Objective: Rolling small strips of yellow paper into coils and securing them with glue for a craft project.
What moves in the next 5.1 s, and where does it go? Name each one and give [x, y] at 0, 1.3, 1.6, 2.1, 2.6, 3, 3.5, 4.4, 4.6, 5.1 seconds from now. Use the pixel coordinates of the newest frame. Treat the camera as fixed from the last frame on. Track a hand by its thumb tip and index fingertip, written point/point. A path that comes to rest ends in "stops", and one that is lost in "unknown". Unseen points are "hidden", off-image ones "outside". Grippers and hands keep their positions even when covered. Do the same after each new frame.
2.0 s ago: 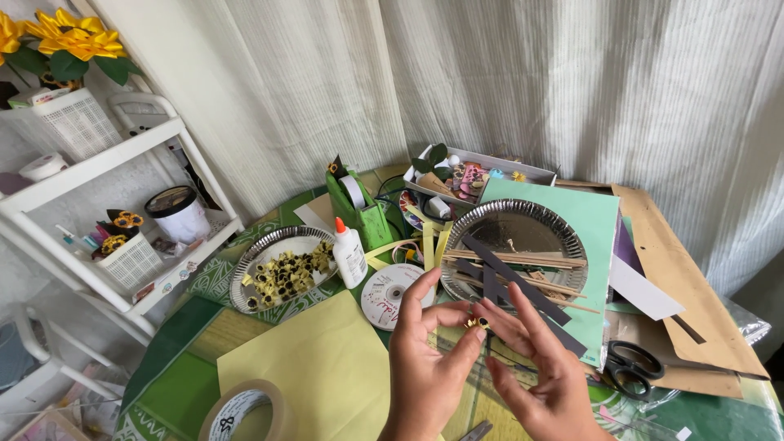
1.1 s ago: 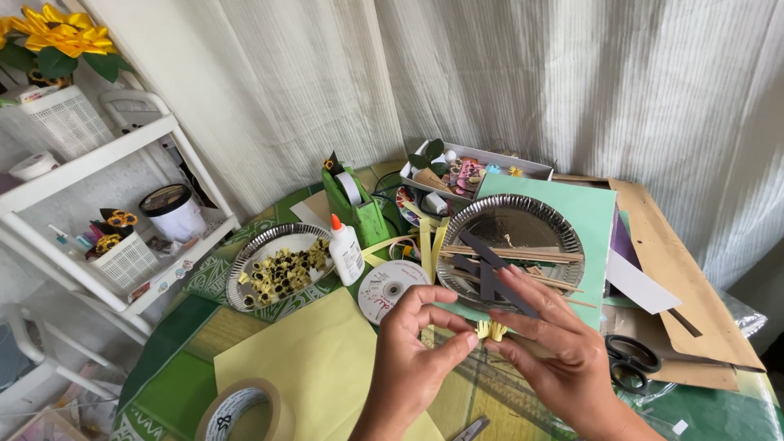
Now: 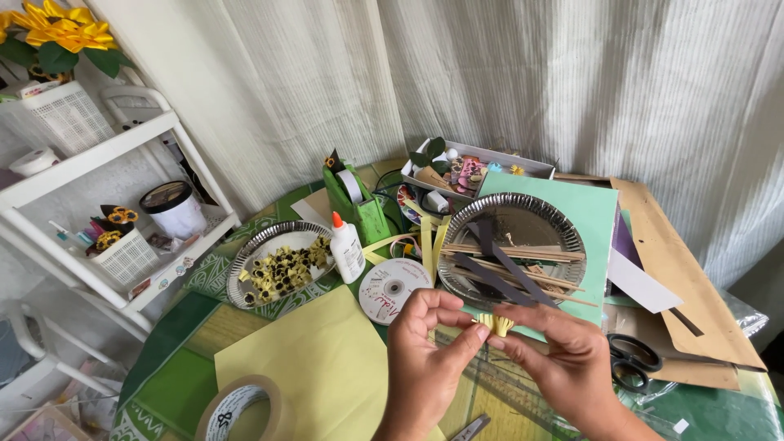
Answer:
left hand: [485, 329]/[461, 310] [489, 325]/[485, 313] [477, 320]/[489, 319] [503, 345]/[500, 344] [504, 332]/[507, 326] [496, 334]/[502, 327] [488, 324]/[485, 324] [489, 323]/[488, 319] [488, 322]/[488, 320] [471, 313]/[487, 310]
right hand: [495, 347]/[499, 316] [502, 343]/[513, 310] [500, 347]/[502, 308] [502, 355]/[492, 318] [513, 331]/[503, 303] [507, 332]/[502, 306] [501, 340]/[506, 305] [500, 339]/[503, 306] [499, 340]/[502, 305] [502, 333]/[509, 299]

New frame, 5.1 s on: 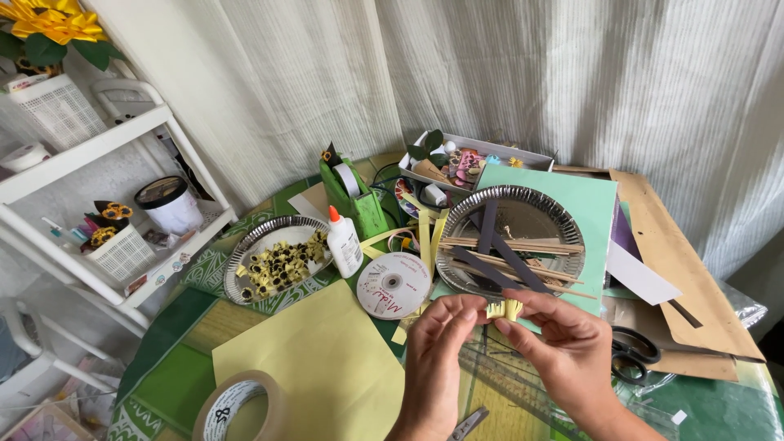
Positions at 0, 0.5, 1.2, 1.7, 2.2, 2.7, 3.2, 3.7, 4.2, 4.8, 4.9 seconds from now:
yellow fringed paper coil: [507, 310] [504, 313] [503, 313] [499, 316] [492, 323] [487, 321] [490, 320] [490, 315] stops
left hand: [470, 309]/[485, 305] [492, 323]/[489, 318] [490, 317]/[488, 310] [484, 316]/[481, 321] [494, 328]/[475, 305] [491, 327]/[466, 301] [493, 323]/[468, 296] [483, 316]/[463, 291] [418, 283]/[421, 269] [310, 233]/[350, 238] [312, 236]/[347, 236]
right hand: [500, 328]/[508, 294] [498, 334]/[505, 300] [499, 333]/[503, 300] [493, 336]/[496, 305] [493, 343]/[490, 312] [490, 340]/[488, 309] [493, 336]/[491, 308] [495, 339]/[495, 313] [487, 330]/[483, 300] [493, 328]/[493, 299] [494, 329]/[494, 300]

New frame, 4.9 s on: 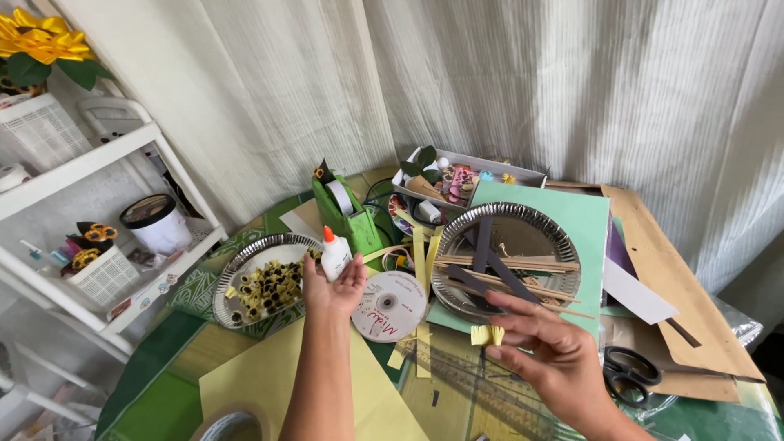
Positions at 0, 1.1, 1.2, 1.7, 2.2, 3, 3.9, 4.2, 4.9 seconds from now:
yellow fringed paper coil: [489, 334] [500, 339] [501, 341] [503, 343] [503, 344] [496, 343] [495, 340] [492, 339] [493, 334]
white glue bottle with orange cap: [336, 257] [407, 287] [407, 287] [407, 290] [411, 292] [415, 297] [412, 298] [406, 295] [332, 253]
left hand: [304, 257]/[340, 255] [431, 305]/[392, 269] [432, 306]/[390, 268] [439, 311]/[389, 265] [453, 319]/[389, 268] [463, 323]/[405, 283] [457, 324]/[402, 283] [447, 318]/[392, 280] [319, 240]/[332, 244]

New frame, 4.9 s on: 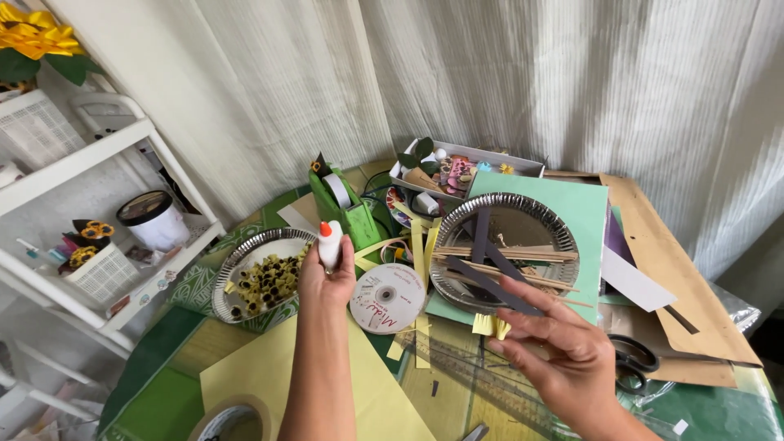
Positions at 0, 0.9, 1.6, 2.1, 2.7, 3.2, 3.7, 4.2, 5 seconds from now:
yellow fringed paper coil: [494, 326] [497, 331] [496, 345] [493, 345] [494, 343] [499, 340] [498, 344] [502, 349] [496, 355]
white glue bottle with orange cap: [330, 247] [344, 258] stops
left hand: [316, 234]/[330, 238] [376, 256]/[379, 256] [479, 337]/[481, 341] [476, 338]/[481, 345] [481, 337]/[485, 348] [489, 336]/[495, 344] [488, 343]/[481, 332] [492, 353]/[475, 328] [486, 357]/[471, 323]
right hand: [493, 345]/[498, 326] [496, 349]/[502, 335] [495, 366]/[499, 335] [490, 365]/[496, 334] [491, 357]/[495, 331] [496, 352]/[498, 328] [493, 358]/[496, 328] [495, 361]/[493, 334] [490, 368]/[483, 340]

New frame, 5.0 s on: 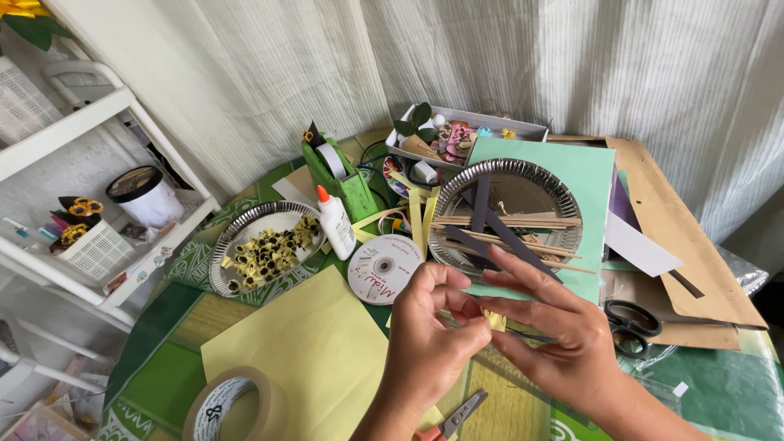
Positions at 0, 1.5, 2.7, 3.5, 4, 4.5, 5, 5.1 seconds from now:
yellow fringed paper coil: [495, 320] [492, 318] [490, 320] [488, 298] [496, 290] [487, 289] stops
left hand: [484, 322]/[469, 289] [484, 325]/[471, 283] [485, 330]/[469, 276] [486, 308]/[464, 262] [500, 309]/[473, 271] [487, 302]/[469, 272] [486, 311]/[484, 277] [489, 302]/[480, 282]
right hand: [488, 332]/[481, 305] [492, 335]/[486, 303] [495, 324]/[490, 306] [497, 314]/[484, 291] [504, 302]/[488, 282] [493, 300]/[481, 280] [492, 301]/[483, 285] [497, 302]/[486, 289]

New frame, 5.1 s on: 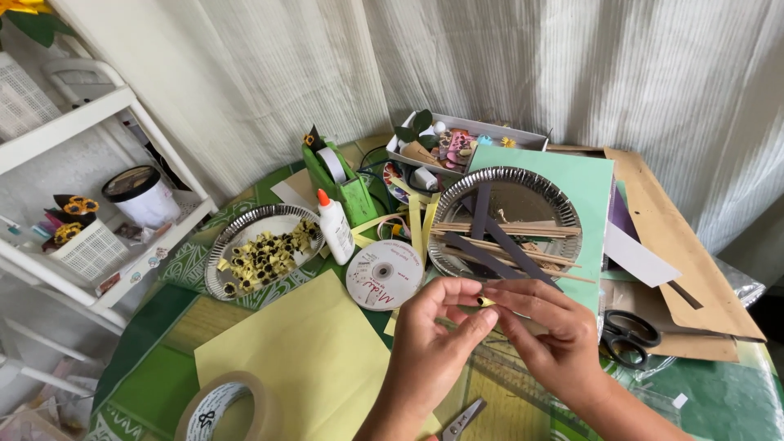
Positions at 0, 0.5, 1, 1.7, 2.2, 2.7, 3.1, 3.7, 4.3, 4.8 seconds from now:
yellow fringed paper coil: [485, 301] [481, 304] [485, 309] [493, 319] [473, 323] [491, 329] [494, 321] [488, 320] [504, 330] [503, 334]
left hand: [492, 311]/[483, 290] [483, 307]/[480, 303] [475, 297]/[481, 311] [485, 319]/[487, 307] [491, 323]/[483, 319] [488, 317]/[485, 320] [494, 327]/[490, 316] [500, 324]/[485, 318] [498, 325]/[498, 327] [500, 325]/[496, 329]
right hand: [500, 311]/[489, 298] [487, 325]/[486, 297] [498, 313]/[491, 301] [503, 318]/[497, 311] [490, 326]/[481, 318] [496, 325]/[488, 319] [500, 320]/[492, 312] [496, 322]/[490, 314] [507, 326]/[501, 320] [507, 328]/[502, 325]

